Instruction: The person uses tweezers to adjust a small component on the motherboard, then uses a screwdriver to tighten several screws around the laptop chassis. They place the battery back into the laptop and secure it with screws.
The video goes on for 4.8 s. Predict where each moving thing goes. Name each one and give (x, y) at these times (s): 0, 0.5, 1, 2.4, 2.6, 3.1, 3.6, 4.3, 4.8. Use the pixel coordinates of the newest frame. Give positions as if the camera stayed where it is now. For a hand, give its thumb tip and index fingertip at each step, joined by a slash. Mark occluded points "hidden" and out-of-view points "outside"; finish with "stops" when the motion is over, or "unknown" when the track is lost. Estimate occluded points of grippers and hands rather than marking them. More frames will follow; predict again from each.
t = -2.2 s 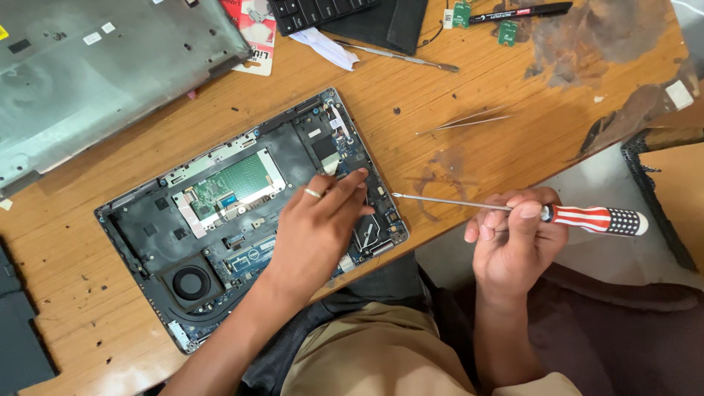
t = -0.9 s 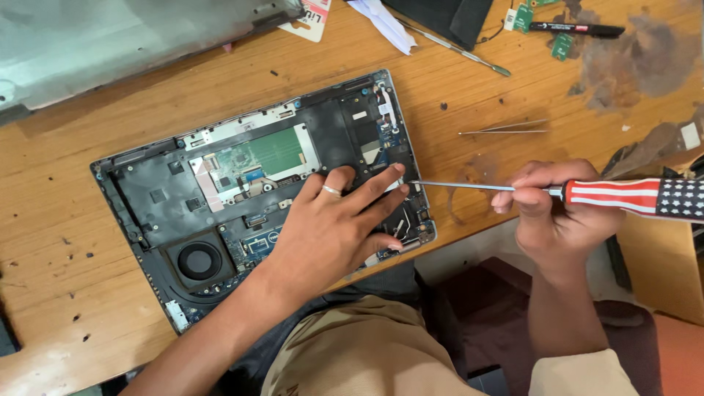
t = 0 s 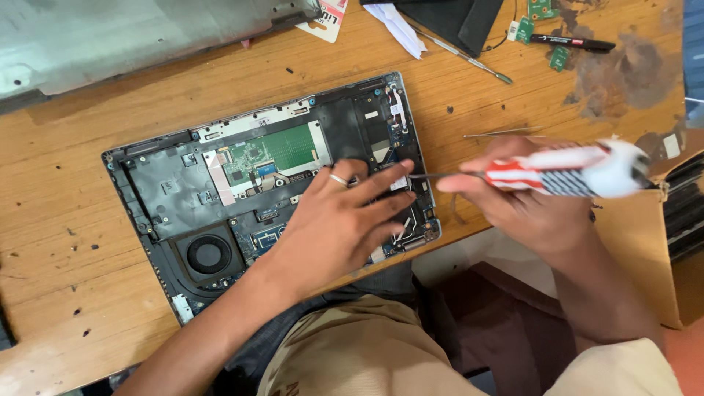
screwdriver with stars-and-stripes handle: (523, 176) (528, 147) (532, 154) (530, 148) (538, 178) (532, 147) (525, 148) (520, 145) (527, 147)
left hand: (395, 231)/(406, 196) (451, 174)/(466, 162) (442, 175)/(458, 160) (450, 171)/(450, 163) (449, 170)/(455, 167) (419, 230)/(416, 195) (434, 243)/(414, 170) stops
right hand: (448, 186)/(477, 173) (448, 166)/(483, 160) (454, 175)/(462, 156) (463, 177)/(465, 147) (548, 207)/(546, 130) (578, 165)/(543, 135) (566, 168)/(537, 137) (554, 166)/(552, 121) (557, 167)/(554, 127)

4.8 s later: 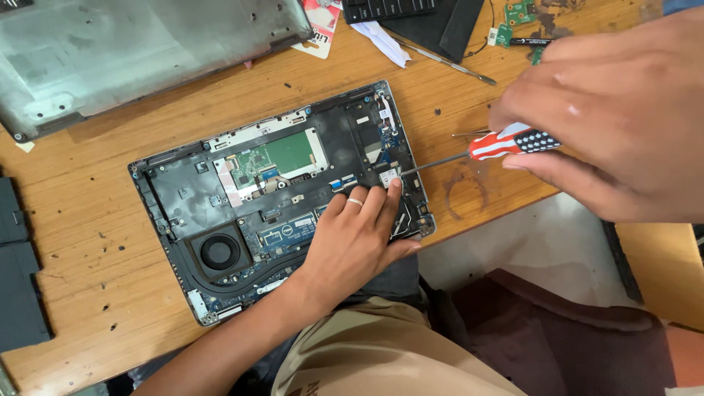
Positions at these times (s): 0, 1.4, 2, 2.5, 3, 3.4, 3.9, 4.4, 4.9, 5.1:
screwdriver with stars-and-stripes handle: (486, 147) (469, 152) (481, 146) (475, 164) (471, 162) (472, 160) (486, 163) (482, 159) (486, 159) (491, 157)
right hand: (515, 163)/(508, 127) (509, 160)/(479, 142) (518, 171)/(497, 122) (498, 189)/(494, 150) (491, 191)/(498, 136) (504, 179)/(512, 127) (504, 189)/(523, 140) (512, 187)/(505, 142) (498, 173)/(507, 138) (515, 172)/(539, 136)

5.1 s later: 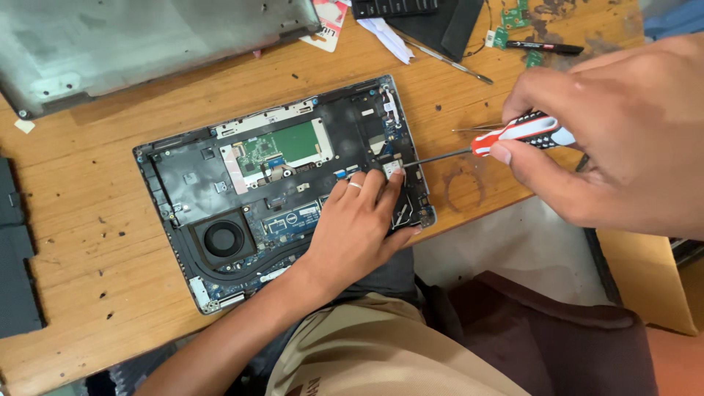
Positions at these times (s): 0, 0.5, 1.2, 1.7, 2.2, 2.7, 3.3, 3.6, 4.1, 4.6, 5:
screwdriver with stars-and-stripes handle: (489, 144) (577, 150) (413, 146) (391, 150) stops
left hand: (415, 234)/(398, 170) (413, 240)/(397, 183) (164, 298)/(139, 295) (164, 294)/(151, 295) (181, 296)/(171, 295) (167, 299)/(164, 304) (175, 302)/(174, 308) (172, 300)/(172, 307) (181, 299)/(171, 311) (176, 314)/(171, 316) (251, 352)/(225, 345)
right hand: (513, 157)/(535, 123) (604, 183)/(616, 164) (407, 199)/(407, 177) (405, 205)/(429, 165) (402, 181)/(415, 169) (408, 191)/(420, 179) (379, 223)/(388, 182) (377, 217)/(385, 181) (385, 208)/(388, 180) (395, 210)/(402, 196) (406, 189)/(420, 166)

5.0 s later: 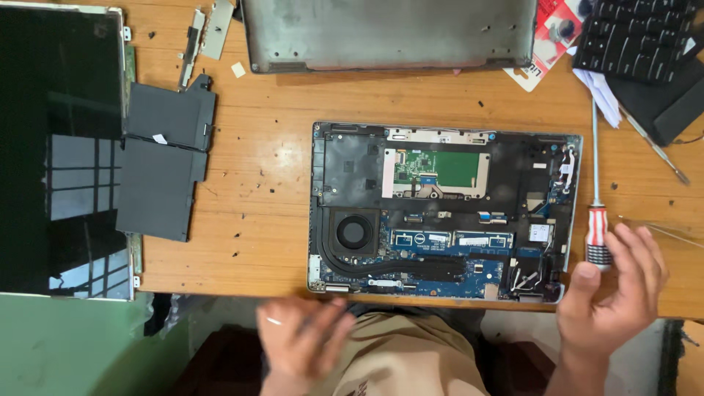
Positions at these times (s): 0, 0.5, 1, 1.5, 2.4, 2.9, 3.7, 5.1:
screwdriver with stars-and-stripes handle: (597, 212) (597, 212) (597, 212) (597, 212) (610, 213) (586, 248) (520, 343) (475, 312)
left hand: (349, 313)/(337, 298) (382, 321)/(373, 282) (392, 325)/(380, 281) (373, 325)/(359, 281) (219, 245)/(216, 241) (279, 286)/(282, 277) (328, 298)/(336, 296) (282, 285)/(285, 273)
right hand: (587, 250)/(607, 230) (582, 258)/(589, 242) (582, 255)/(583, 242) (583, 257)/(579, 248) (599, 251)/(627, 249) (700, 339)/(696, 322) (595, 361)/(608, 305) (432, 309)/(428, 284)

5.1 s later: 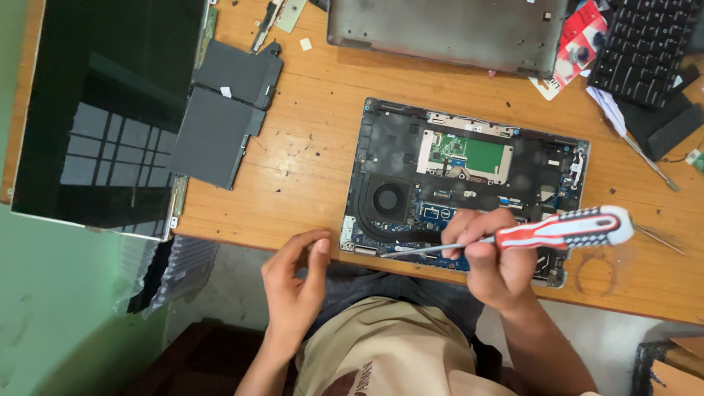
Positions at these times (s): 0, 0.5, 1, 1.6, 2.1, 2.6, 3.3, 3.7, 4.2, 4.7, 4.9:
screwdriver with stars-and-stripes handle: (517, 236) (438, 251) (378, 246) (402, 260) (392, 266) (374, 252) (381, 244) (383, 242) (378, 254) (393, 265) (401, 271)
left hand: (323, 242)/(325, 234) (333, 252)/(333, 241) (354, 251)/(352, 234) (357, 254)/(362, 243) (360, 253)/(363, 244) (357, 251)/(364, 237) (358, 242)/(368, 240) (360, 250)/(368, 247) (350, 247)/(368, 247) (311, 208)/(315, 202) (260, 194)/(257, 190)
right hand: (472, 249)/(465, 238) (388, 252)/(397, 253) (349, 265)/(363, 245) (368, 264)/(367, 248) (360, 267)/(367, 249) (386, 311)/(399, 238) (387, 288)/(409, 228) (392, 278)/(425, 236) (381, 289)/(414, 246) (385, 299)/(402, 267) (407, 304)/(428, 269)

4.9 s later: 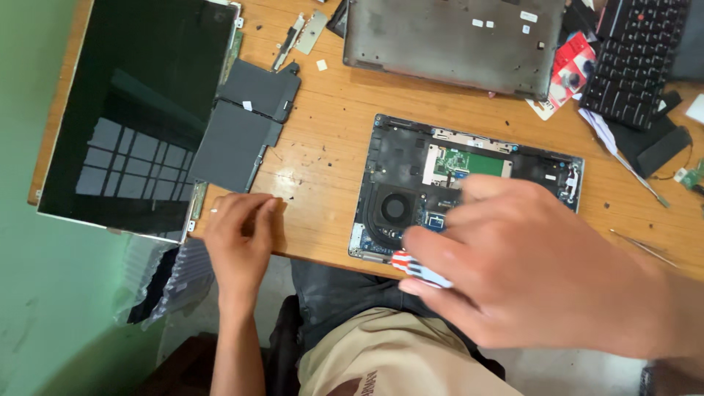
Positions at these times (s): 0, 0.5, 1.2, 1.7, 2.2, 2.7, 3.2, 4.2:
screwdriver with stars-and-stripes handle: (409, 264) (454, 290) (485, 297) (491, 299) (505, 261) (457, 256) (412, 272) (379, 273)
left hand: (272, 201)/(270, 197) (293, 198)/(294, 196) (352, 286)/(354, 283) (355, 277)/(362, 279) (336, 267)/(350, 255) (358, 273)/(349, 246) (356, 265)/(348, 243) (357, 262)/(345, 239)
right hand: (414, 295)/(434, 262) (433, 301)/(438, 275) (490, 301)/(477, 288) (485, 308)/(476, 290) (488, 261)/(481, 252) (432, 255)/(436, 242) (391, 288)/(390, 257) (396, 327)/(391, 273)

